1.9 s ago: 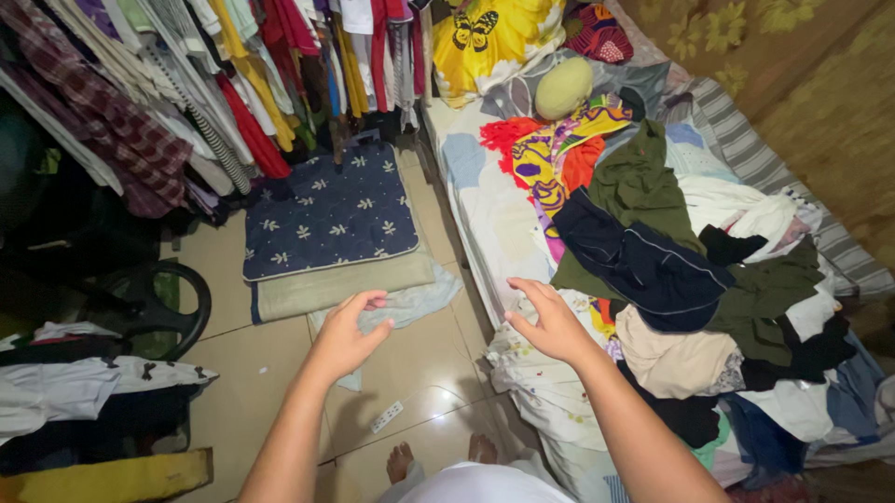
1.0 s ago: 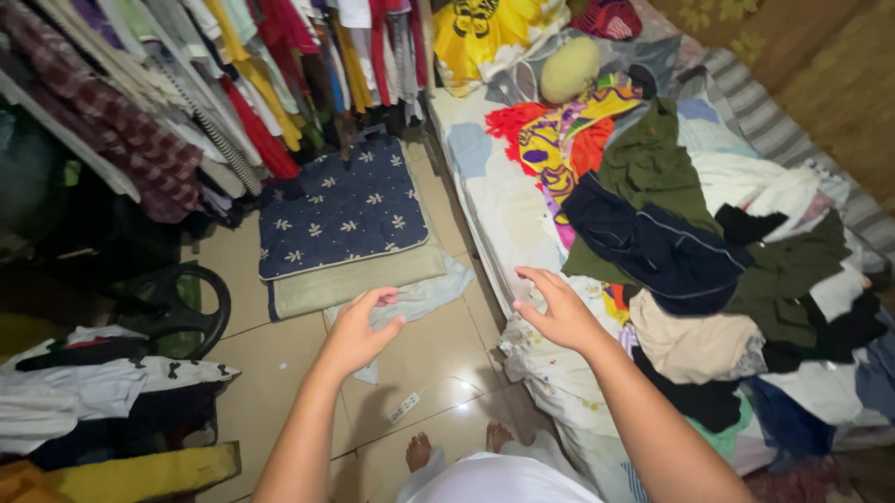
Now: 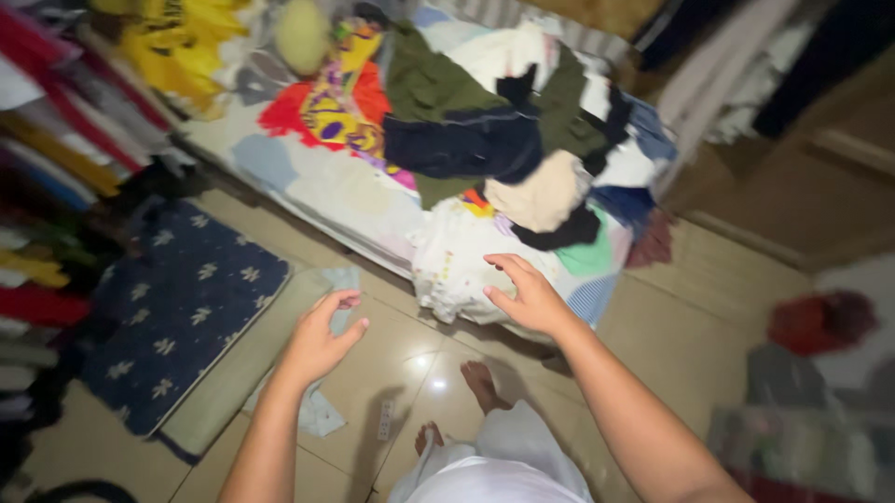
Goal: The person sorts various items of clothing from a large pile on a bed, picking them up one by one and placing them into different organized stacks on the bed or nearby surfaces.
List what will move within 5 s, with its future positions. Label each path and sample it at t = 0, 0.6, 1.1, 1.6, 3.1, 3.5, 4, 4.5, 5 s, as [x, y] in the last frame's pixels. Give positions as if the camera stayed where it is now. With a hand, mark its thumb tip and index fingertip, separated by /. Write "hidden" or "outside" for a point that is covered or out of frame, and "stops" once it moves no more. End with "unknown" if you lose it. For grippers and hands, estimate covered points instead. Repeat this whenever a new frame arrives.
left hand: [364, 323]/[356, 293] [472, 301]/[473, 274] [578, 295]/[577, 270] [572, 266]/[569, 238] [585, 387]/[554, 393] outside outside outside outside
right hand: [485, 291]/[484, 257] [620, 312]/[621, 297] [707, 317]/[704, 303] [694, 274]/[697, 249] [555, 257]/[527, 253] [580, 388]/[553, 397] [621, 479]/[597, 493] outside [574, 500]/outside

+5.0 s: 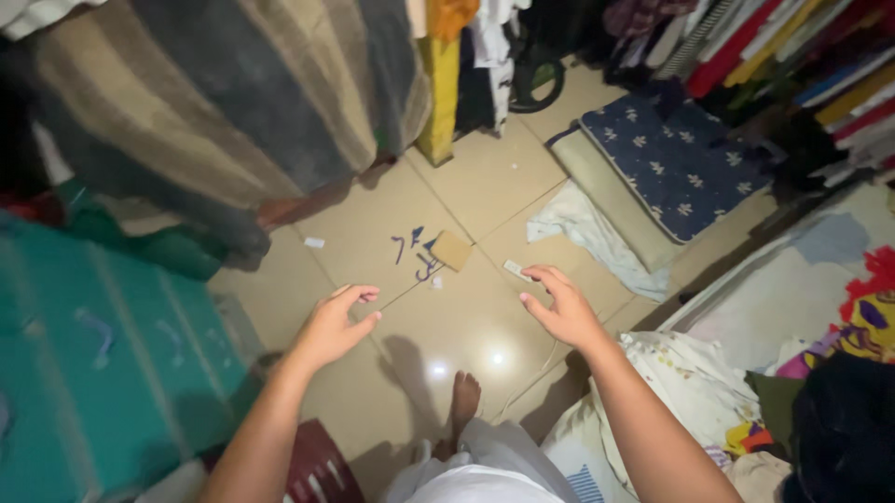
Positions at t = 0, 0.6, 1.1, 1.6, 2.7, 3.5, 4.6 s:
navy shorts with white piping: [846, 430] [846, 430] [846, 430] [846, 430] [846, 471] [852, 434] outside
left hand: [377, 316]/[375, 291] [511, 209]/[516, 192] [672, 236]/[687, 231] [836, 358]/[856, 367] [825, 363]/[837, 377] [878, 396]/[867, 411] outside
right hand: [523, 297]/[524, 272] [651, 250]/[661, 233] [772, 373]/[797, 372] [839, 495]/outside outside outside outside

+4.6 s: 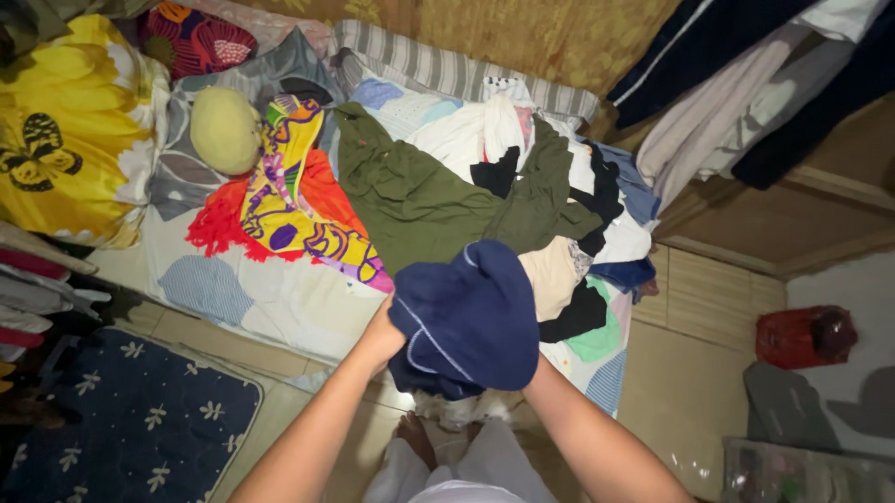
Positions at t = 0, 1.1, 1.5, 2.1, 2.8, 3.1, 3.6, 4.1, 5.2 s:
navy shorts with white piping: [464, 319] [470, 342] [399, 357] outside [185, 478] stops
small olive green garment: [540, 196] [540, 196] [540, 196] [540, 196] [540, 196] [540, 196] [540, 196] [535, 205] [438, 335]
left hand: [424, 307]/[423, 286] [452, 362]/[437, 328] [361, 400]/[368, 373] outside outside [273, 413]/[266, 384] [435, 287]/[431, 263] [431, 266]/[428, 250] [417, 303]/[433, 294]
right hand: [461, 314]/[441, 292] [464, 348]/[442, 319] [375, 374]/[356, 344] [170, 491]/[120, 472] [267, 409]/[252, 387] [396, 339]/[394, 310] [533, 257]/[536, 243] [535, 235]/[537, 232] [452, 311]/[433, 298]

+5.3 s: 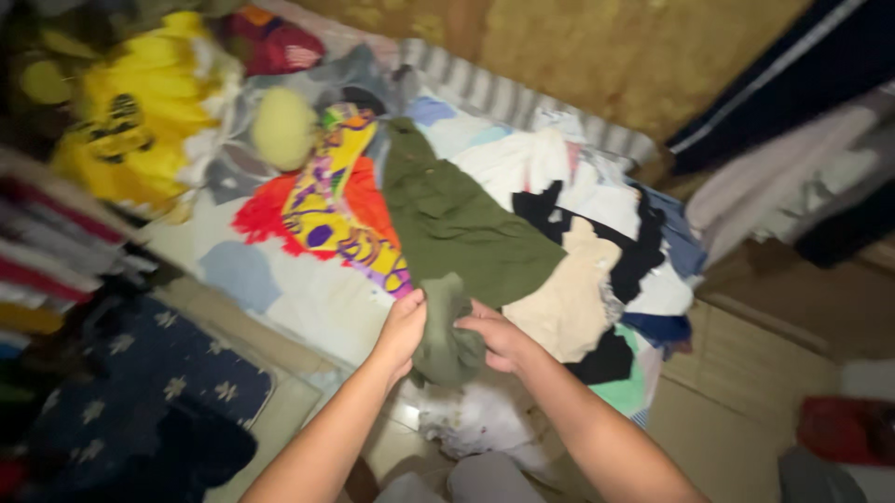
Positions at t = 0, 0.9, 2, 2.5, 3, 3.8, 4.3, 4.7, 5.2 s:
small olive green garment: [447, 333] [155, 471] [201, 492] stops
olive green shirt with orange logo: [459, 224] [459, 224] [459, 224] [459, 224] [459, 224] [464, 213] [457, 218] [468, 327] [425, 392]
left hand: [437, 297]/[449, 296] [114, 471]/[84, 461] [414, 327]/[417, 309] [457, 295]/[457, 280] [445, 221]/[446, 205] [453, 204]/[458, 187] [452, 260]/[458, 207] [444, 323]/[443, 304] [418, 408]/[390, 366]
right hand: [454, 321]/[437, 300] [254, 392]/[238, 360] [529, 333]/[535, 306] [556, 307]/[562, 284] [523, 234]/[528, 220] [520, 227]/[521, 224] [497, 254]/[494, 249] [482, 289]/[476, 288] [429, 387]/[408, 353]

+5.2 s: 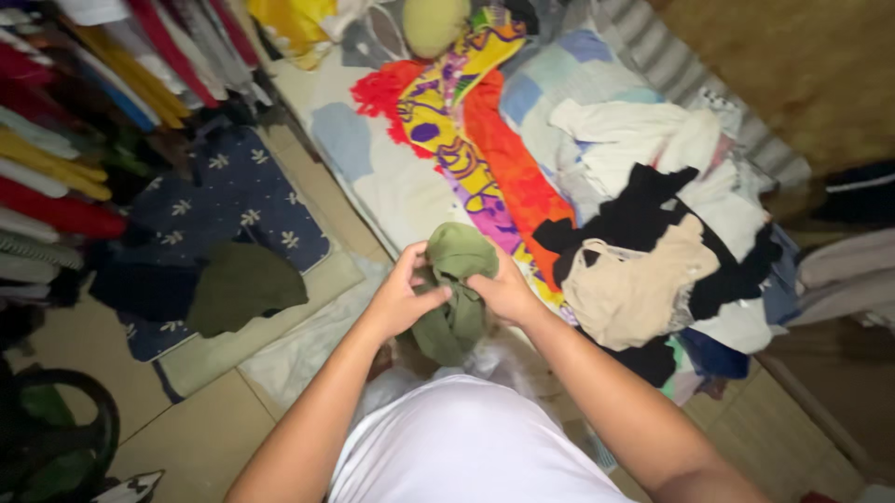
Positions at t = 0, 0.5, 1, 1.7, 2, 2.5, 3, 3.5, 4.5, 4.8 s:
olive green shirt with orange logo: [456, 286] [403, 268] [230, 266] [210, 279] stops
beige camisole: [636, 286] [636, 286] [636, 286] [636, 286] [636, 286] [636, 286] [597, 290] [583, 299] [364, 296] [320, 295]
left hand: [447, 293]/[436, 247] [342, 290]/[322, 259] [132, 256]/[105, 241] [364, 271]/[371, 253] [446, 269]/[455, 256] [538, 273]/[542, 265] [554, 271]/[556, 264] [537, 297]/[540, 287] [320, 307]/[319, 292] [241, 308]/[238, 295]
right hand: [465, 279]/[458, 242] [386, 261]/[387, 240] [380, 253]/[378, 238] [507, 341]/[510, 329] [553, 355]/[556, 346] [591, 336]/[590, 330] [574, 328]/[579, 324] [620, 307]/[593, 301] [418, 292]/[417, 276] [333, 288]/[330, 265]

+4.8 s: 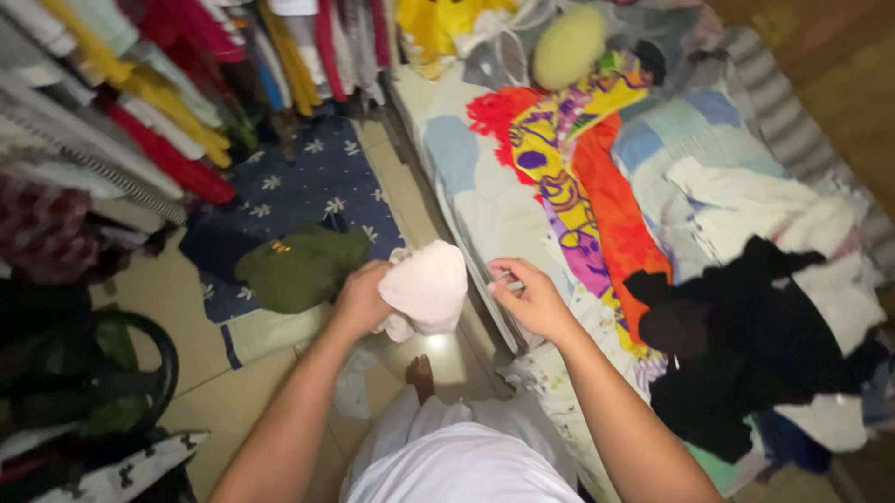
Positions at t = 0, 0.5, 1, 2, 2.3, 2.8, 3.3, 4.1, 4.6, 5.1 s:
beige camisole: [424, 286] [274, 235] [321, 257] [364, 209] stops
small dark navy garment: [869, 359] [869, 359] [869, 359] [869, 359] [869, 359] [869, 359] [861, 342] [716, 294] [505, 245] [423, 245]
left hand: [400, 283]/[398, 270] [255, 254]/[229, 220] [315, 250]/[310, 228] [676, 276]/[689, 262] [736, 282]/[753, 267] [778, 260]/[792, 249] [771, 268]/[782, 259] [688, 298]/[716, 267] [476, 258]/[491, 225] [427, 256]/[425, 207]
right hand: [492, 286]/[491, 264] [404, 256]/[399, 236] [441, 250]/[439, 228] [749, 380]/[764, 370] [781, 373]/[795, 367] [766, 359]/[778, 339] [792, 353]/[792, 350] [747, 302]/[738, 293] [576, 267]/[579, 240] [523, 274]/[531, 237]

